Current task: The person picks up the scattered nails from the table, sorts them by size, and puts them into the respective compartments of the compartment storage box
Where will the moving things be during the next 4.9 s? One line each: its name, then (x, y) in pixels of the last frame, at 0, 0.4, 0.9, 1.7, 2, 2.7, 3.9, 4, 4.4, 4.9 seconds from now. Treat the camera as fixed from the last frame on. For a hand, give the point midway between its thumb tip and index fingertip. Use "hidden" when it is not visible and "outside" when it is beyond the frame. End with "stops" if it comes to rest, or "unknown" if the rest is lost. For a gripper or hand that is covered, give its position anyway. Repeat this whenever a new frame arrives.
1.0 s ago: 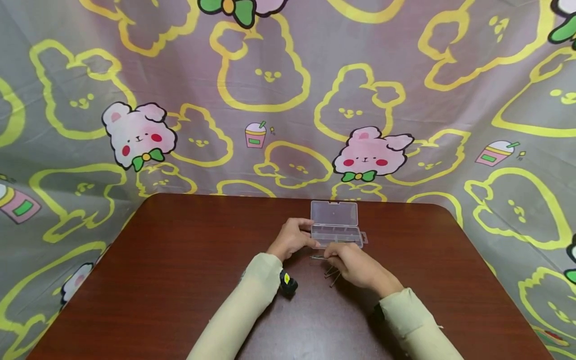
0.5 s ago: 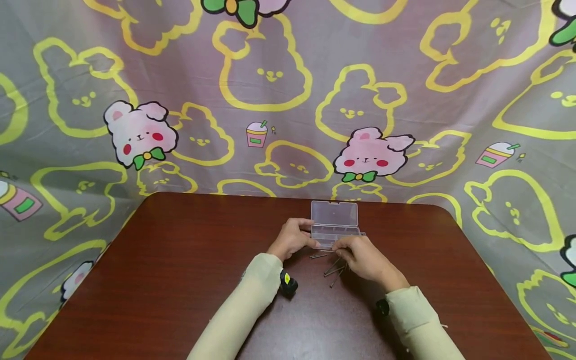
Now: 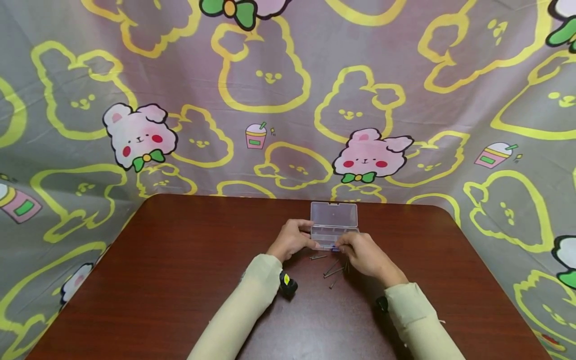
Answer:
silver metal nail: (330, 247) (332, 242) (338, 239) (348, 242) (349, 243) (349, 245) hidden hidden hidden hidden
right hand: (339, 248) (339, 244) (345, 239) (355, 239) (354, 241) (352, 239) (329, 259) stops

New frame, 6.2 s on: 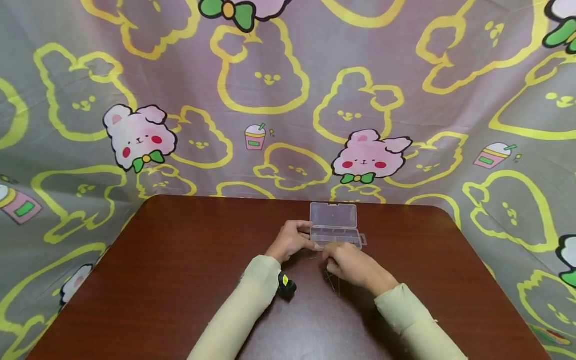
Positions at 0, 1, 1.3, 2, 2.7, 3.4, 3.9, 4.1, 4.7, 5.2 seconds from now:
silver metal nail: (325, 264) hidden hidden (343, 262) (348, 249) (351, 245) (349, 245) (348, 245) (348, 246) hidden
right hand: (328, 262) (347, 285) (351, 282) (349, 266) (357, 250) (356, 242) (353, 242) (352, 242) (354, 242) (357, 254)

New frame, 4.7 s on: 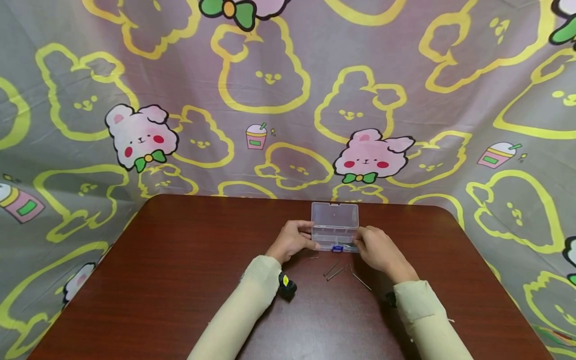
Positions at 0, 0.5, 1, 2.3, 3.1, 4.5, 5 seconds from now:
silver metal nail: (362, 282) (362, 282) (362, 282) (355, 278) (349, 269) (346, 236) (342, 230)
right hand: (356, 243) (358, 255) (362, 271) (361, 286) (357, 274) (351, 238) (349, 233)

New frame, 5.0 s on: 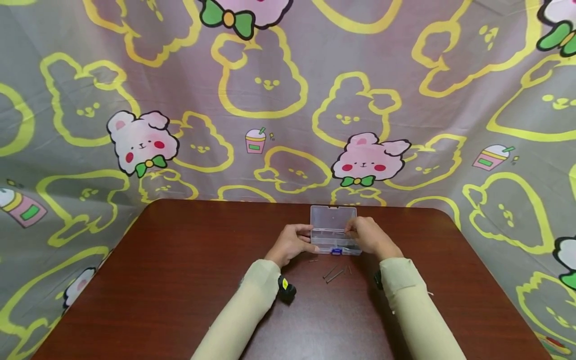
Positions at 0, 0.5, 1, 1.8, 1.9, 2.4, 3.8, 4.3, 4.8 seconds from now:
silver metal nail: (335, 277) (335, 277) (335, 277) (335, 277) (335, 277) (332, 277) (331, 272) (331, 260) (333, 260)
right hand: (347, 235) (346, 235) (343, 239) (339, 266) (339, 268) (340, 276) (342, 274) (341, 263) (342, 263)

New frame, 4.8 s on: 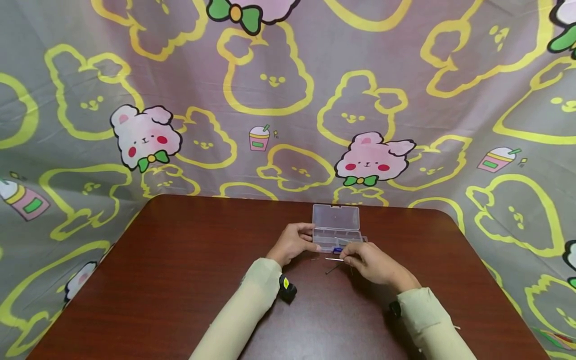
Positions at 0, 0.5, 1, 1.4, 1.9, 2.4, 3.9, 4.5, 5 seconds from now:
silver metal nail: (335, 259) (336, 256) (341, 241) (343, 234) (342, 231) (341, 231) (341, 237) stops
right hand: (344, 262) (345, 259) (347, 246) (350, 235) (349, 232) (348, 232) (342, 261) (340, 268) (342, 269)

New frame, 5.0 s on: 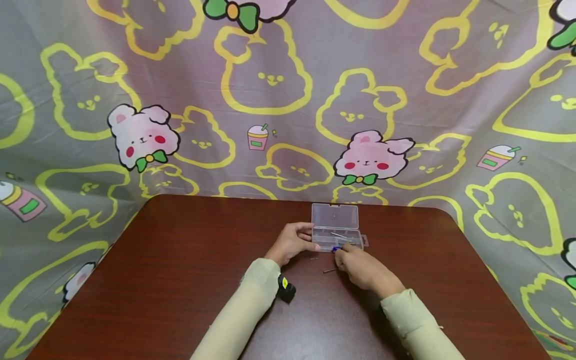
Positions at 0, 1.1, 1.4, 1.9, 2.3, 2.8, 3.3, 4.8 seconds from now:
silver metal nail: (330, 271) (342, 244) (341, 240) (345, 235) (344, 235) (344, 235) (343, 238) hidden
right hand: (341, 268) (354, 246) (357, 242) (354, 236) (355, 236) (350, 235) (350, 236) (356, 271)

